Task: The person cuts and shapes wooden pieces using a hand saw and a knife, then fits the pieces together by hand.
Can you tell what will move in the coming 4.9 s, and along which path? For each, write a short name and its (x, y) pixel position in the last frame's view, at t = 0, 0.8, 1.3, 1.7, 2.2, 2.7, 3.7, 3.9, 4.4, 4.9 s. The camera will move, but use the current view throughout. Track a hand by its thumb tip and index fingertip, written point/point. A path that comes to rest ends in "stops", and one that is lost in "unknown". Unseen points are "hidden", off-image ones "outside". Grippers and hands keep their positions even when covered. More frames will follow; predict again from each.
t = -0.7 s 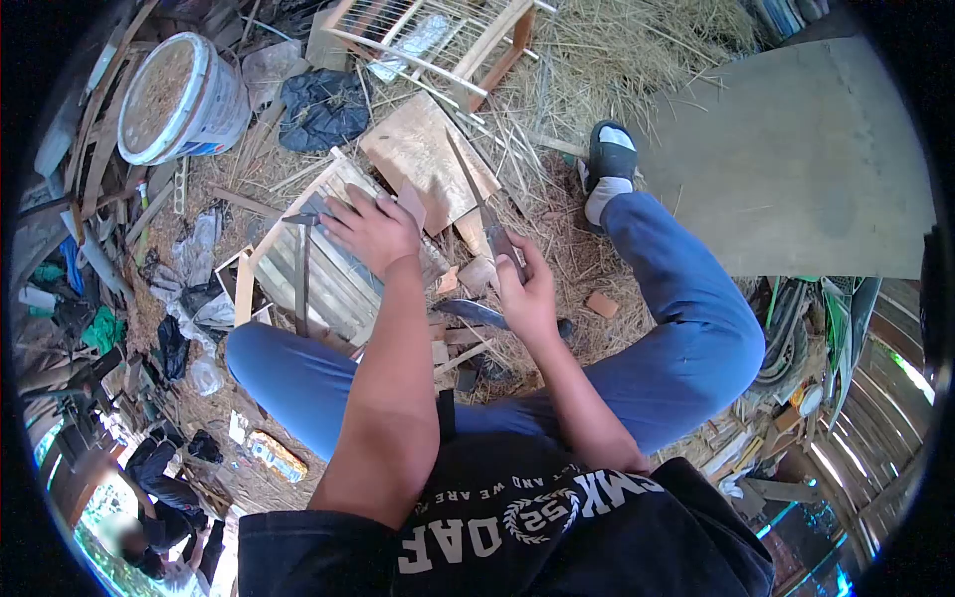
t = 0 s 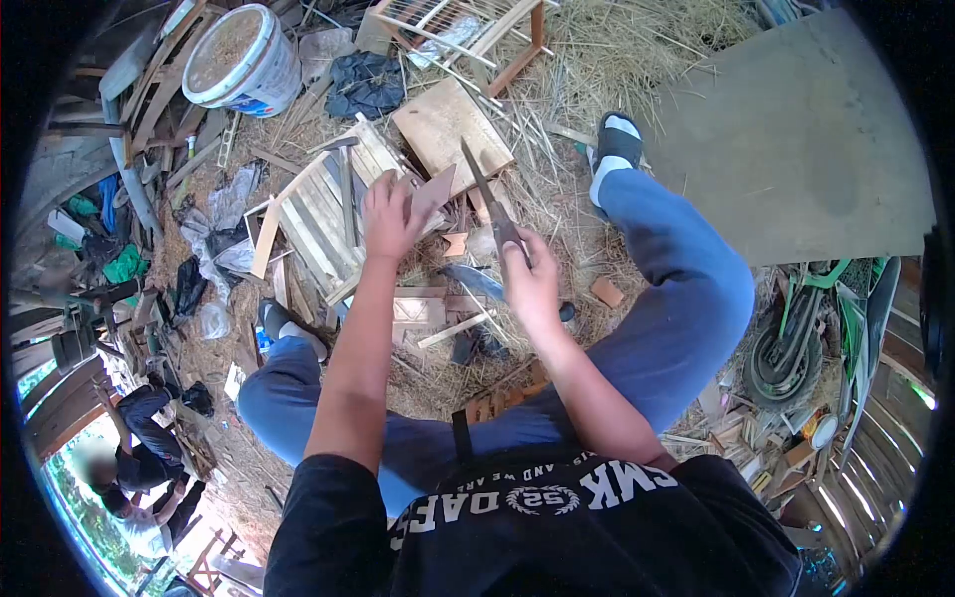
hand saw with dark handle: (494, 209) (435, 243) (373, 280) (333, 252) (353, 289) stops
small flat brown wooden piece: (431, 194) (313, 301) (256, 331) (238, 345) (252, 353) (287, 347) (289, 347) (291, 354) (306, 340) (328, 311)
left hand: (415, 196)/(398, 174) (319, 317)/(293, 298) (263, 345)/(235, 331) (240, 360)/(224, 352) (262, 356)/(246, 346) (291, 352)/(277, 341) (290, 345)/(278, 343) (288, 348)/(278, 348) (305, 342)/(291, 334) (328, 326)/(304, 292)
right hand: (506, 247)/(507, 232) (448, 278)/(453, 251) (401, 316)/(399, 278) (372, 281)/(357, 253) (278, 360)/(260, 338) (302, 346)/(300, 336) (317, 358)/(307, 344) (317, 370)/(304, 364) (331, 343)/(320, 327) (342, 285)/(346, 269)

